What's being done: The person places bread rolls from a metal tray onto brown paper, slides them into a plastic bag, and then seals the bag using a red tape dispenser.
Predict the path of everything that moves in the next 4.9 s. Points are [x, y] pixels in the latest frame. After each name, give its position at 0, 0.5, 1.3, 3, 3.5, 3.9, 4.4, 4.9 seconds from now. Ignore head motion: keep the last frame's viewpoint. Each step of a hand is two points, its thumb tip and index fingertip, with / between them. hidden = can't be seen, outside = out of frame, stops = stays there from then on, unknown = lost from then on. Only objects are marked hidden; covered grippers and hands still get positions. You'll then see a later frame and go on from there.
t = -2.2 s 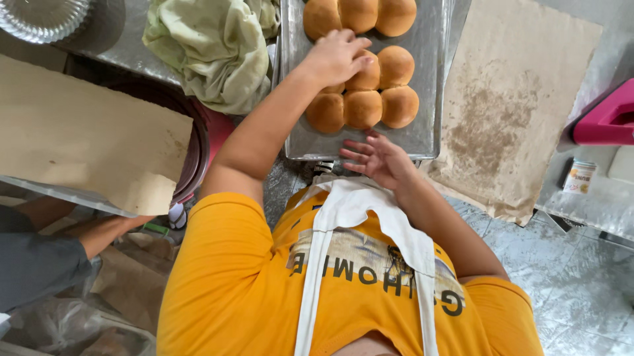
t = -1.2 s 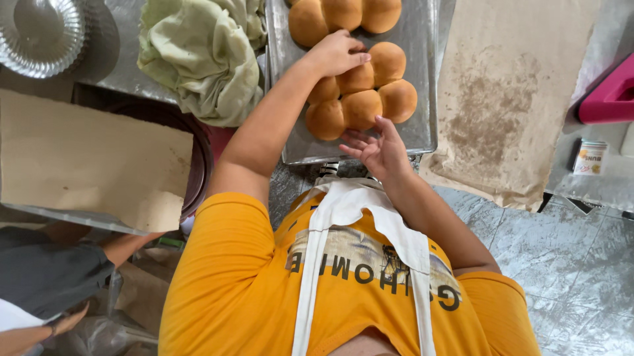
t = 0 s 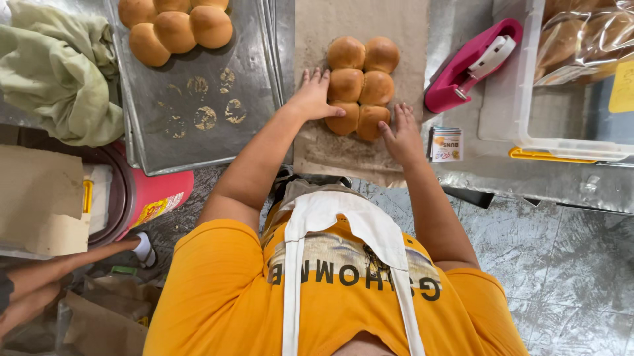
cluster of six bread rolls: [361, 87] [364, 83] outside stops
left hand: [344, 116]/[323, 69] [345, 117]/[323, 69] [482, 109]/[505, 58] outside outside unknown
right hand: [381, 124]/[397, 106] [385, 125]/[397, 110] [523, 180]/[537, 163] outside outside outside outside [491, 13]/outside

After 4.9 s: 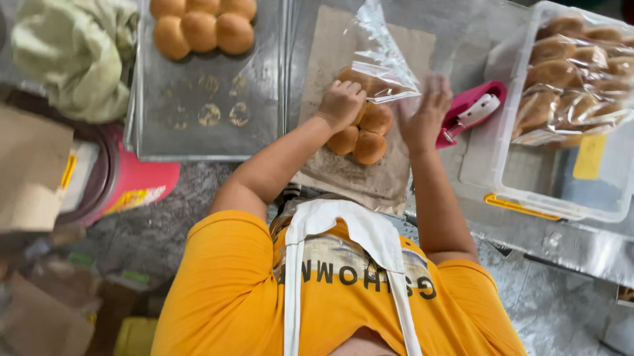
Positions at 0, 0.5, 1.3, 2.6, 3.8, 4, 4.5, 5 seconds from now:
cluster of six bread rolls: [362, 117] [362, 117] [362, 117] [362, 117] [362, 117] [362, 117] [364, 120] [383, 105]
clear plastic bag: [379, 57] [376, 59] [370, 58] [368, 62] [347, 121] [353, 152] [367, 105] [393, 97]
left hand: [359, 101]/[358, 102] [369, 88]/[371, 86] [353, 96]/[355, 95] [339, 93]/[338, 85] [318, 168]/[318, 162] [314, 199]/[316, 194] [326, 137]/[329, 130] [351, 49]/[353, 49]
right hand: [396, 108]/[427, 84] [403, 115]/[404, 113] [396, 109]/[399, 106] [411, 102]/[413, 101] [387, 180]/[387, 177] [384, 215]/[381, 210] [386, 165]/[388, 161] [484, 107]/[487, 110]

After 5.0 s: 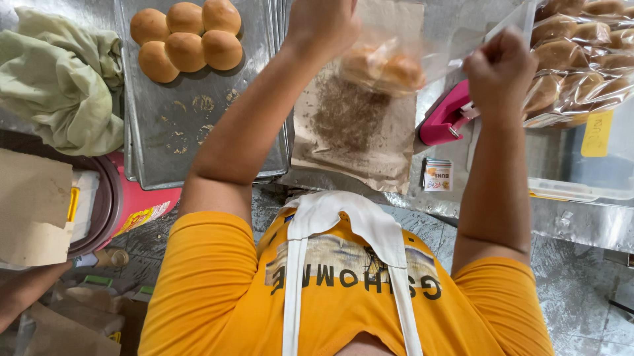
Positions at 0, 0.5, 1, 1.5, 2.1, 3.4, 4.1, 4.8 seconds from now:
cluster of six bread rolls: [381, 67] [410, 6] [373, 75] [373, 75] [373, 75] [373, 75] [373, 75] [372, 96]
clear plastic bag: [391, 61] [415, 8] [376, 91] [372, 89] [375, 95] [369, 85] [372, 87] [375, 100]
small printed buns label: [438, 176] [438, 176] [438, 176] [438, 176] [403, 182] [367, 93] [378, 76] [374, 85]
left hand: [345, 14]/[348, 13] [343, 6]/outside [339, 158]/[338, 151] [349, 163]/[352, 159] [347, 157]/[360, 147] [366, 154]/[386, 139] [364, 158]/[384, 143] [352, 114]/[341, 102]
right hand: [484, 63]/[487, 65] [523, 28]/[525, 18] [405, 163]/[413, 159] [447, 187]/[462, 181] [412, 184]/[410, 179] [371, 135]/[375, 117] [365, 149]/[363, 143] [431, 153]/[429, 142]

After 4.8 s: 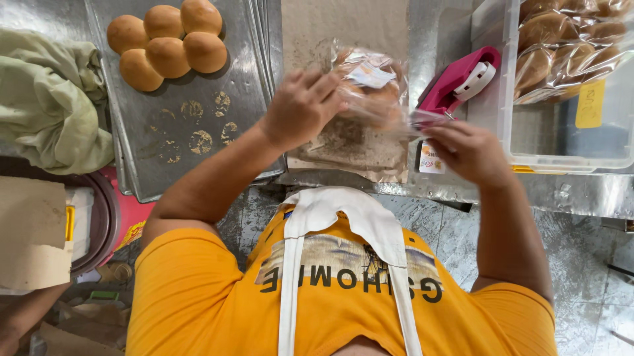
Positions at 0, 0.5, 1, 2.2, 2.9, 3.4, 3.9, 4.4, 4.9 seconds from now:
cluster of six bread rolls: [369, 87] [363, 139] [355, 117] [347, 132] [345, 132] [354, 133] [353, 130] stops
clear plastic bag: [371, 91] [367, 112] [352, 98] [351, 113] [350, 114] [358, 115] stops
left hand: [349, 107]/[337, 96] [356, 14]/[347, 1] [325, 75]/[305, 58] [319, 72]/[316, 54] [323, 78]/[313, 59] [329, 78]/[318, 61] [329, 69]/[317, 52] [323, 68]/[318, 51] [323, 59]/[319, 39]
right hand: [431, 142]/[429, 132] [447, 47]/[462, 18] [373, 90]/[393, 76] [392, 72]/[394, 57] [387, 80]/[401, 70] [398, 89]/[407, 81] [402, 79]/[415, 68] [399, 78]/[415, 62] [398, 60]/[416, 43]

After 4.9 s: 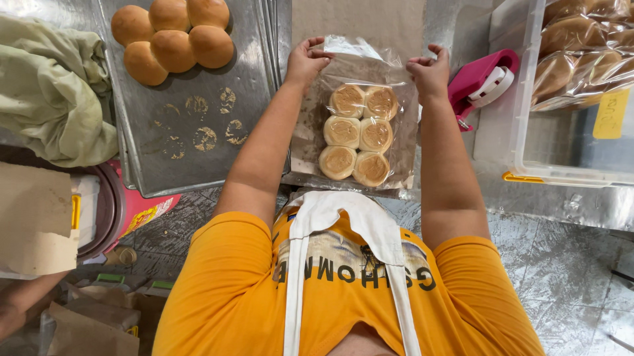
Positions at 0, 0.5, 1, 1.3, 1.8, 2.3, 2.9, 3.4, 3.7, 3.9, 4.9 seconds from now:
clear plastic bag: [363, 117] [361, 131] [362, 129] [366, 127] [364, 129] [364, 130] [363, 130] [363, 127] [363, 126] [364, 126] [362, 133]
left hand: [328, 61]/[323, 39] [327, 87]/[329, 85] [325, 84]/[322, 58] [329, 73]/[332, 67] [332, 88]/[335, 84] [326, 104]/[331, 95] [328, 100]/[330, 94] [331, 76]/[333, 68] [331, 69]/[333, 58] [331, 66]/[331, 57] [321, 97]/[320, 97]
right hand: [408, 63]/[428, 45] [410, 106]/[413, 104] [405, 91]/[409, 76] [412, 87]/[414, 81] [412, 96]/[412, 89] [436, 92]/[428, 91] [406, 109]/[418, 95] [418, 91]/[420, 84] [415, 84]/[419, 74] [415, 82]/[419, 72] [411, 110]/[412, 109]

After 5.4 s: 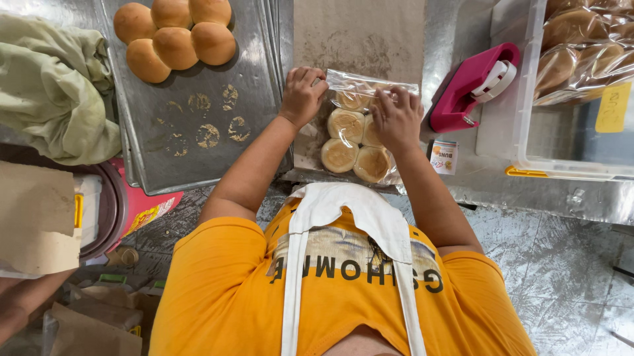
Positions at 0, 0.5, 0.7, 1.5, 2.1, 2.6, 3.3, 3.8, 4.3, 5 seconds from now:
left hand: [323, 90]/[325, 88] [338, 105]/[347, 89] [336, 106]/[344, 91] [335, 111]/[340, 94] [337, 112]/[342, 96] [336, 109]/[343, 94] [333, 106]/[341, 94] [333, 106]/[343, 100] [336, 106]/[337, 104] [337, 107]/[345, 98]
right hand: [373, 108]/[379, 92] [371, 115]/[379, 96] [370, 116]/[380, 96] [442, 112]/[476, 118] [466, 113]/[475, 107] [481, 114]/[479, 114] [457, 132]/[458, 131] [397, 118]/[398, 115] [354, 99]/[371, 83] [349, 105]/[366, 86]

